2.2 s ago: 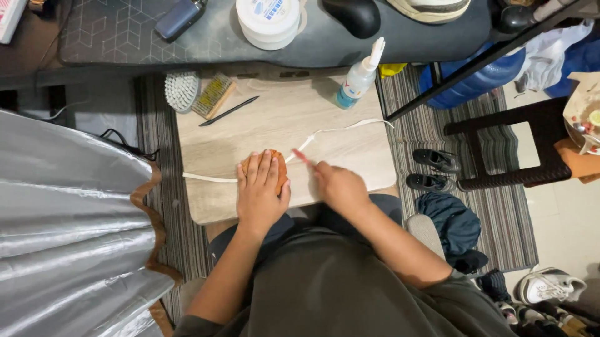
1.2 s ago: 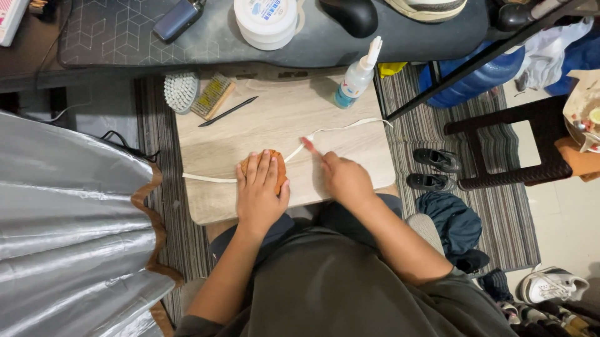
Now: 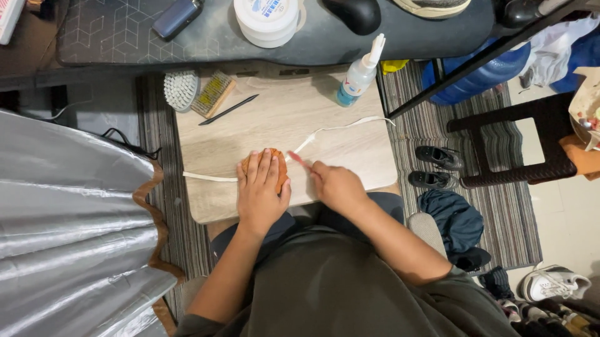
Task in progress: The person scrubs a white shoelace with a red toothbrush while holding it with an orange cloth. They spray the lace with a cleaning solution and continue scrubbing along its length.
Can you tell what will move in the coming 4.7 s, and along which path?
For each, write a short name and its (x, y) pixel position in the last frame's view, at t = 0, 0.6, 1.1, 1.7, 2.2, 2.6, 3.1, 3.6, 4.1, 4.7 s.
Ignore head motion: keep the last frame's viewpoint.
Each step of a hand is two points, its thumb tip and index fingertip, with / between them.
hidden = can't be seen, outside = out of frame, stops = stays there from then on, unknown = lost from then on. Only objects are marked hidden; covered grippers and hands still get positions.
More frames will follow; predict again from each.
red toothbrush: (304, 164) (298, 172) (313, 153) (316, 146) (307, 157) (303, 162) (326, 145) (308, 159) (301, 171) (302, 166)
right hand: (314, 175)/(315, 174) (306, 184)/(309, 181) (321, 166)/(325, 165) (324, 158)/(330, 159) (316, 167)/(320, 167) (313, 174)/(317, 173) (333, 157)/(339, 158) (316, 169)/(321, 170) (309, 181)/(313, 181) (310, 178)/(312, 176)

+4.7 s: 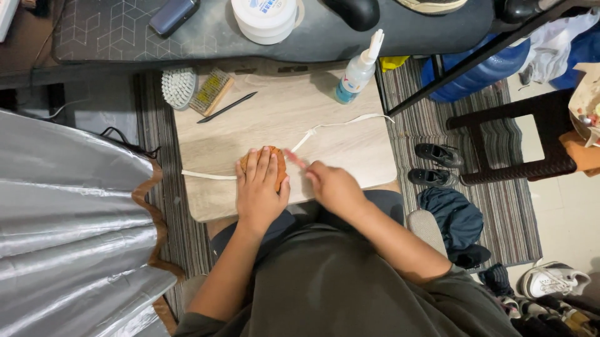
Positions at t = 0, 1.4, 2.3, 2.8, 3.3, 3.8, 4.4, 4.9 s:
red toothbrush: (301, 164) (311, 152) (299, 168) (313, 149) (323, 144) (303, 159) (302, 165) (303, 160)
right hand: (309, 176)/(312, 174) (318, 165)/(322, 164) (308, 179)/(313, 179) (322, 162)/(327, 162) (330, 157)/(336, 157) (312, 171)/(319, 171) (311, 180)/(316, 180) (308, 176)/(316, 175)

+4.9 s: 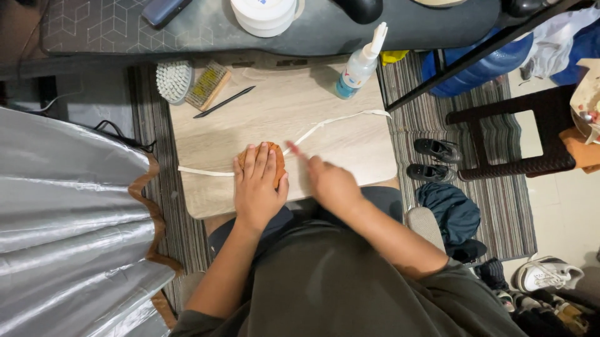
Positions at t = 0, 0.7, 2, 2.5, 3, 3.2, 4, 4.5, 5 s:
red toothbrush: (301, 155) (297, 165) (306, 154) (333, 137) (340, 127) (340, 118) (342, 118) stops
orange cloth: (264, 160) (264, 160) (264, 160) (264, 160) (265, 158) (284, 145) (311, 130) (286, 145) (260, 144)
white shoelace: (287, 152) (289, 148) (288, 151) (289, 149) (292, 148) (299, 140) (285, 155) (307, 134) (289, 145)
left hand: (286, 175)/(273, 151) (286, 174)/(273, 151) (286, 174)/(274, 152) (286, 174)/(274, 152) (284, 166)/(273, 151) (304, 161)/(295, 143) (331, 147)/(325, 128) (306, 160)/(299, 144) (264, 151)/(260, 135)
right hand: (306, 172)/(314, 171) (304, 179)/(311, 179) (314, 167)/(321, 166) (341, 149)/(345, 149) (348, 137)/(337, 124) (348, 135)/(342, 122) (351, 132)/(345, 121) stops

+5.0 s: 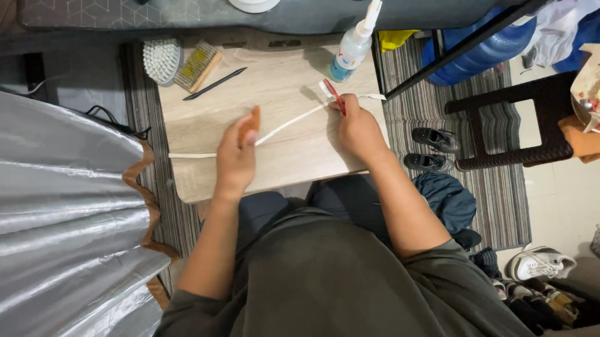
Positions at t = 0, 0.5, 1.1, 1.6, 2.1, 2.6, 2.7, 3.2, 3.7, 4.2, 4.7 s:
red toothbrush: (338, 100) (339, 102) (337, 102) (339, 102) (339, 101) (338, 102) (338, 101) (342, 108) (296, 123) (282, 136) (275, 142)
orange cloth: (249, 126) (293, 118) (249, 134) (202, 131) (282, 122) (245, 134) (238, 136) (246, 118) (238, 117) (217, 136) (204, 144)
white shoelace: (279, 128) (270, 136) (278, 124) (275, 125) (274, 124) (275, 123) (274, 122) (276, 124) (271, 124) (276, 122) (271, 129)
left hand: (253, 133)/(249, 117) (314, 135)/(311, 119) (270, 147)/(263, 131) (222, 137)/(211, 125) (297, 137)/(290, 121) (264, 146)/(254, 133) (257, 147)/(246, 136) (262, 133)/(251, 116) (242, 126)/(234, 113) (209, 131)/(205, 123) (193, 139)/(192, 130)
right hand: (345, 117)/(339, 104) (341, 115)/(337, 106) (343, 116)/(339, 106) (342, 115)/(339, 106) (342, 115)/(338, 107) (341, 114)/(338, 106) (343, 115)/(339, 107) (343, 120)/(340, 111) (307, 137)/(292, 120) (293, 144)/(282, 131) (286, 150)/(275, 138)

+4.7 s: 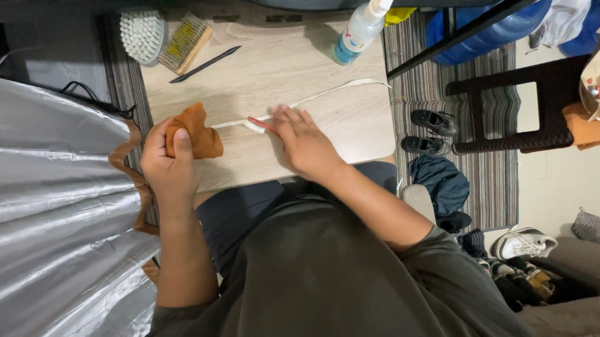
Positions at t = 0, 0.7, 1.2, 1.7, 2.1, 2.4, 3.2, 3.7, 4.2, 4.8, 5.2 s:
red toothbrush: (272, 130) (309, 112) (327, 110) (329, 108) (331, 108) (331, 104) (326, 107) (342, 111) (296, 83) (277, 76) (285, 80)
orange cloth: (194, 134) (240, 123) (265, 115) (267, 116) (267, 116) (268, 117) (271, 122) (262, 107) (225, 131) (228, 150) (265, 136)
white shoelace: (268, 117) (275, 126) (291, 118) (293, 117) (293, 116) (293, 117) (294, 116) (276, 125) stops
left hand: (181, 130)/(179, 118) (252, 131)/(239, 116) (288, 131)/(285, 116) (292, 135)/(284, 121) (290, 135)/(285, 116) (297, 136)/(286, 116) (296, 139)/(277, 108) (270, 119)/(259, 99) (206, 132)/(208, 111) (199, 139)/(226, 122) (229, 129)/(249, 119)
right hand: (284, 139)/(273, 126) (322, 130)/(309, 112) (333, 126)/(325, 115) (333, 123)/(330, 113) (334, 123)/(330, 112) (334, 123)/(330, 112) (331, 123)/(327, 114) (336, 120)/(329, 112) (303, 94)/(303, 83) (280, 82)/(280, 75) (267, 141)/(267, 111)

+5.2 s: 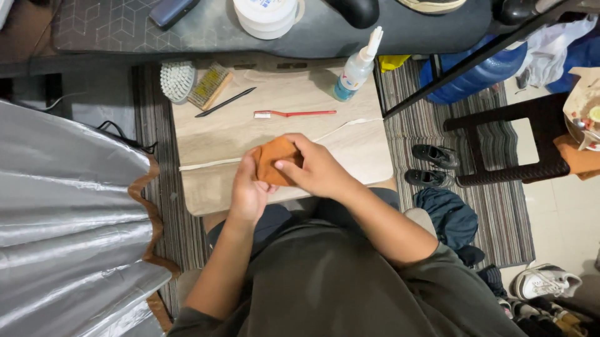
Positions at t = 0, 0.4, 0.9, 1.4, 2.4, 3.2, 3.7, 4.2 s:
orange cloth: (277, 161) (291, 173) (303, 186) (284, 175) (306, 191) (308, 184) (304, 181) (300, 205)
left hand: (246, 156)/(263, 148) (268, 170)/(276, 160) (305, 201)/(299, 171) (267, 166)/(270, 154) (262, 166)/(296, 154) (302, 173)/(301, 166) (313, 184)/(295, 161) (297, 180)/(315, 184)
right hand: (279, 164)/(280, 139) (305, 160)/(299, 156) (304, 166)/(309, 171) (295, 212)/(294, 168) (329, 165)/(327, 160) (333, 148)/(323, 143) (314, 170)/(308, 156) (296, 191)/(290, 189)

